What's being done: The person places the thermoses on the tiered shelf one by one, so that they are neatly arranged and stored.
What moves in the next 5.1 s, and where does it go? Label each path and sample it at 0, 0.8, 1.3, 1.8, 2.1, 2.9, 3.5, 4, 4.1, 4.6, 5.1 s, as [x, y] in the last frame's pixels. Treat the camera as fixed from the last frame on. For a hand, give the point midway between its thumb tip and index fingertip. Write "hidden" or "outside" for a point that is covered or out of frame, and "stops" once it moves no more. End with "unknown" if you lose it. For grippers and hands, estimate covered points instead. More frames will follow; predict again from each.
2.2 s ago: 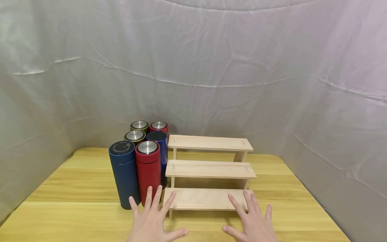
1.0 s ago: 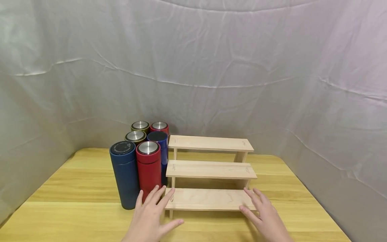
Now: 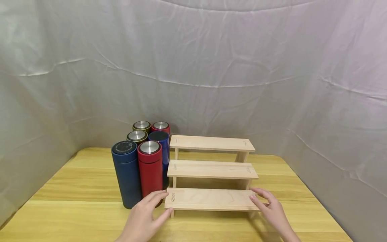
left hand: [172, 202] [166, 199] [163, 192] [160, 181] [154, 174] [125, 163] [123, 159] [127, 161] [127, 161] [129, 165] [130, 165]

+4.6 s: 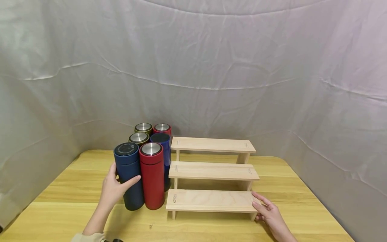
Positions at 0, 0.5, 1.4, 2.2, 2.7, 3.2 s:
matte navy blue thermos: [130, 177] [128, 177] [127, 178] [121, 181] [132, 185] [143, 184]
left hand: [131, 166] [132, 167] [129, 168] [125, 166] [137, 165] [152, 162]

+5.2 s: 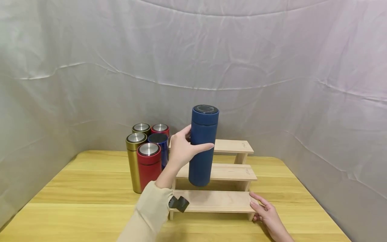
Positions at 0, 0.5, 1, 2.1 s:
matte navy blue thermos: [203, 146] [211, 135] [215, 121] [216, 115]
left hand: [208, 135] [216, 125] [220, 112] [219, 105]

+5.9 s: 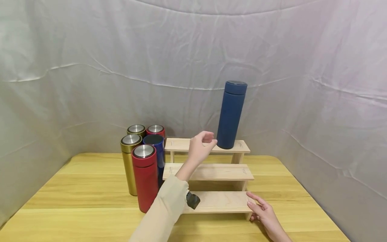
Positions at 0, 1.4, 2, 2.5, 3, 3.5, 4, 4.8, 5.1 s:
left hand: [217, 138] [201, 159] [190, 170] [182, 176] [161, 178] [141, 165] [139, 160] [143, 164] [145, 165]

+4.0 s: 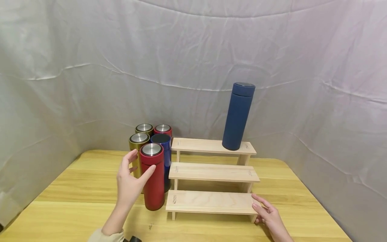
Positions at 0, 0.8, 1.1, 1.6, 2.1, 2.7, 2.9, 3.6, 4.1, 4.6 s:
matte red thermos with steel cap: [153, 177] [153, 177] [153, 177] [153, 176] [153, 176] [154, 177] [153, 176] [153, 171] [155, 162] [158, 150]
left hand: [146, 158] [150, 162] [152, 163] [154, 169] [155, 172] [155, 171] [154, 171] [155, 165] [157, 156] [160, 145]

